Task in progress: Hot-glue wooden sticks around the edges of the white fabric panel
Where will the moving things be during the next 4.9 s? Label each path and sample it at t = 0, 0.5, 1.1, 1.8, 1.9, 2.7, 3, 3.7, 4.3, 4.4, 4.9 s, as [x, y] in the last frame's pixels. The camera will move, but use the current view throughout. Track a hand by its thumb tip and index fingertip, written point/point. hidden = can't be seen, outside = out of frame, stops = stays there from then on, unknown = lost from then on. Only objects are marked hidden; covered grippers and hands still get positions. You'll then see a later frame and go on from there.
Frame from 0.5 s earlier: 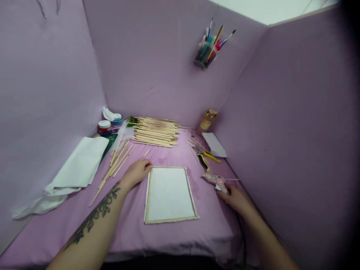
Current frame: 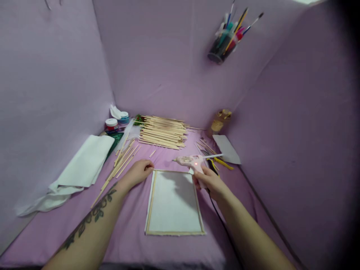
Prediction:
pink hot glue gun: [193, 164] [212, 170] [212, 174] [211, 174] [209, 174] [209, 175] [210, 175] [211, 174] [215, 176] [212, 178] [212, 178]
right hand: [192, 173]/[195, 175] [209, 178]/[210, 176] [210, 180]/[211, 184] [209, 181]/[211, 185] [208, 181]/[210, 184] [208, 181]/[211, 185] [208, 181]/[209, 184] [210, 180]/[213, 185] [214, 182]/[215, 186] [213, 184]/[212, 186] [211, 185]/[205, 181]

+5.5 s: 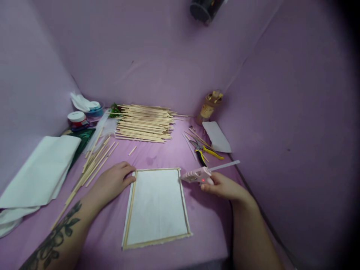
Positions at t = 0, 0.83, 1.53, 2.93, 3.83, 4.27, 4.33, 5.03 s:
right hand: [200, 188]/[193, 181] [200, 185]/[197, 183] [202, 188]/[201, 188] [202, 189]/[202, 188] [200, 187]/[198, 185] stops

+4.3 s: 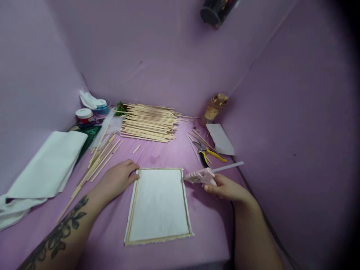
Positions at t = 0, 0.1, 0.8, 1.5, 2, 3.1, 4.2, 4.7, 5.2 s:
white fabric panel with wooden stick frame: [160, 204] [160, 204] [160, 204] [160, 204] [160, 204] [174, 205] [168, 193] stops
pink hot glue gun: [204, 177] [204, 177] [201, 179] [206, 183] [226, 164] [238, 160] [179, 153] [164, 158] [160, 158]
left hand: [139, 174]/[140, 170] [139, 174]/[140, 170] [139, 174]/[141, 170] [139, 174]/[140, 170] [136, 167]/[134, 164] [156, 241]/[160, 240] [143, 174]/[141, 175] [142, 177]/[141, 178] [142, 179]/[141, 178]
right hand: [203, 187]/[202, 188] [203, 188]/[201, 187] [203, 190]/[201, 189] [208, 195]/[203, 192] [226, 172]/[214, 172] [238, 165]/[222, 165] [176, 162]/[180, 167] [162, 165]/[167, 169] [158, 165]/[166, 171]

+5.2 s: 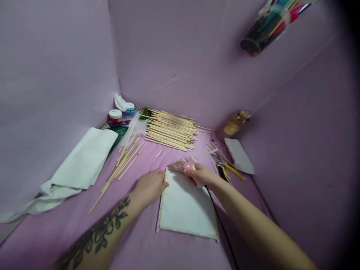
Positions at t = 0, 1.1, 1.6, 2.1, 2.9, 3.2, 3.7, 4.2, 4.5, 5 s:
pink hot glue gun: [184, 165] [194, 169] [214, 175] [226, 178] [243, 183] [245, 185] [265, 203] [251, 193] [246, 191] [260, 209]
left hand: [166, 183]/[164, 182] [166, 193]/[169, 174] [166, 192]/[169, 173] [166, 191]/[170, 172] [166, 190]/[169, 170] [166, 190]/[169, 170] [166, 189]/[169, 170] [167, 190]/[171, 174] [166, 190]/[171, 173] [163, 182]/[162, 184]
right hand: [183, 171]/[189, 179] [189, 173]/[198, 183] [203, 177]/[208, 185] unknown

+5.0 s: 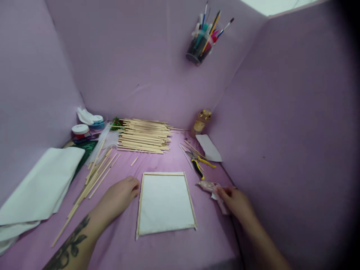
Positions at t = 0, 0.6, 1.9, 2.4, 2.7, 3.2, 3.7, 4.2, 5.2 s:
white fabric panel with wooden stick frame: [165, 203] [165, 203] [173, 200] [171, 172] [171, 169] [168, 167] [175, 154] [167, 204] [165, 203]
pink hot glue gun: [214, 191] [240, 205] [240, 205] [240, 205] [240, 205] [240, 205] [240, 205] [240, 205] [211, 186]
left hand: [138, 190]/[138, 193] [134, 218]/[133, 200] [140, 204]/[142, 201] [148, 161]/[140, 170] [149, 155]/[141, 163] [150, 151]/[143, 157] [148, 149]/[145, 152] [163, 220]/[163, 221] [141, 184]/[137, 189]
right hand: [216, 188]/[220, 197] [202, 220]/[197, 208] [209, 203]/[204, 202] [197, 165]/[200, 170] [195, 162]/[198, 166] [190, 157]/[190, 160] [203, 158]/[201, 160] [192, 195]/[186, 197] [213, 199]/[217, 199]

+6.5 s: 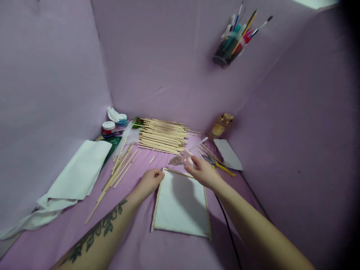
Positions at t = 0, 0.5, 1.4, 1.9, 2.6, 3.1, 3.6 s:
pink hot glue gun: [184, 160] [177, 165] [178, 167] [180, 166] stops

